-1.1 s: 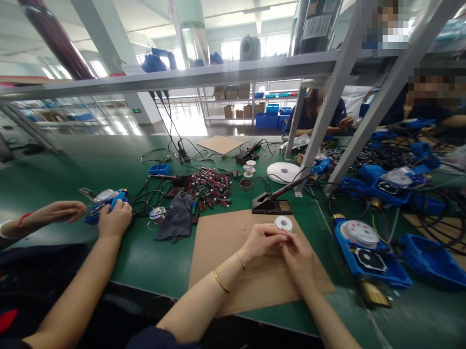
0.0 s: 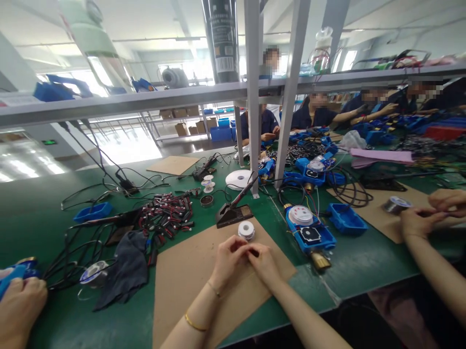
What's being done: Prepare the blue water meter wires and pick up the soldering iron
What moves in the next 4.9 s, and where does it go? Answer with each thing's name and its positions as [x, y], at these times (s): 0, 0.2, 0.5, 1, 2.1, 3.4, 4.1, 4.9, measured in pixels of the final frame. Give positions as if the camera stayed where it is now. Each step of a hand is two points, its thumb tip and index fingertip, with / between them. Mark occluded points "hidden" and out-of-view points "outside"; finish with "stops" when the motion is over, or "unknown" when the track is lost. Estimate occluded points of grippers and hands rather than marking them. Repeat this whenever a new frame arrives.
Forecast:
blue water meter with brass fitting: [307, 233] [307, 233] [307, 233] [304, 233] [290, 229] [284, 230] stops
black soldering iron: [242, 195] [242, 195] [242, 195] [242, 195] [242, 195] [246, 186] [250, 179] [249, 182]
left hand: [249, 245]/[247, 247] [247, 245]/[247, 245] [243, 243]/[240, 237] [236, 269]/[235, 255] [264, 294]/[271, 290] [249, 294]/[253, 299] [233, 208]/[236, 206] [251, 184]/[249, 180]
right hand: [248, 250]/[242, 252] [250, 253]/[242, 249] [320, 259]/[323, 256] [325, 233]/[315, 232] [303, 238]/[303, 235] [239, 188]/[245, 189] [237, 184]/[244, 188] [238, 189]/[245, 190]

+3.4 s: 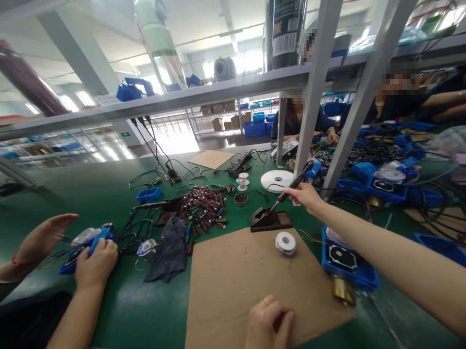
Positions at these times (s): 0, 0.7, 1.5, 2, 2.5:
black soldering iron: [290, 189] [302, 184] [301, 187] [309, 187] [346, 188]
left hand: [285, 314]/[290, 321] [281, 217]/[285, 216] [302, 190]/[301, 185] [308, 190]/[303, 188] [261, 273]/[265, 275]
right hand: [281, 190]/[287, 192] [286, 189]/[290, 193] [286, 195]/[293, 195] [292, 193]/[300, 196] [334, 183]/[340, 189]

